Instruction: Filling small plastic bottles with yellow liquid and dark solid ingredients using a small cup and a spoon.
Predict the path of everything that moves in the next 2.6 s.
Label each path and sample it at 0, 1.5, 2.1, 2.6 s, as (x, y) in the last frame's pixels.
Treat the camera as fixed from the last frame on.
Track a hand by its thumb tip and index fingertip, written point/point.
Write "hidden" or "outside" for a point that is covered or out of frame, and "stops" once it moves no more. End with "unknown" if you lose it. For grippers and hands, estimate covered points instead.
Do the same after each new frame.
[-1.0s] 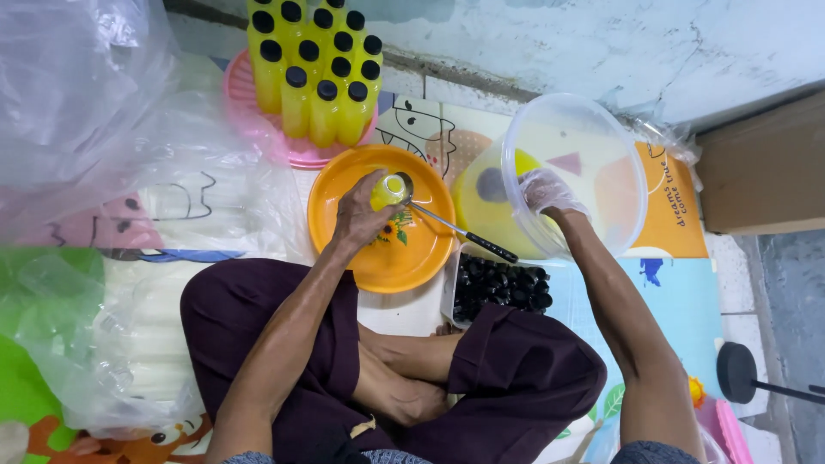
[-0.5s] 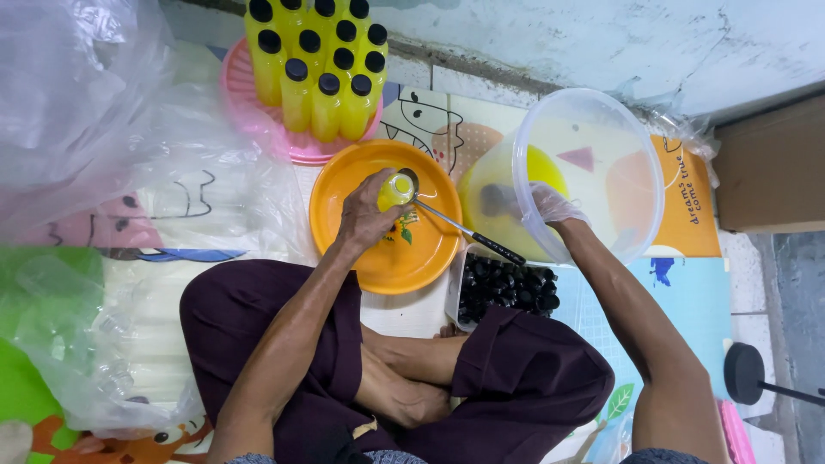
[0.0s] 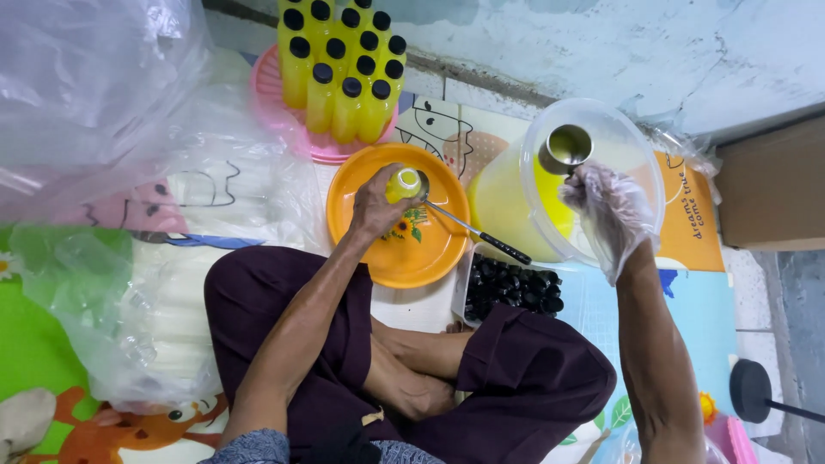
small metal cup: (566, 147) (431, 174) stops
right hand: (577, 173)/(568, 182) (447, 194)/(440, 208) (446, 195)/(442, 211) (446, 198)/(446, 217)

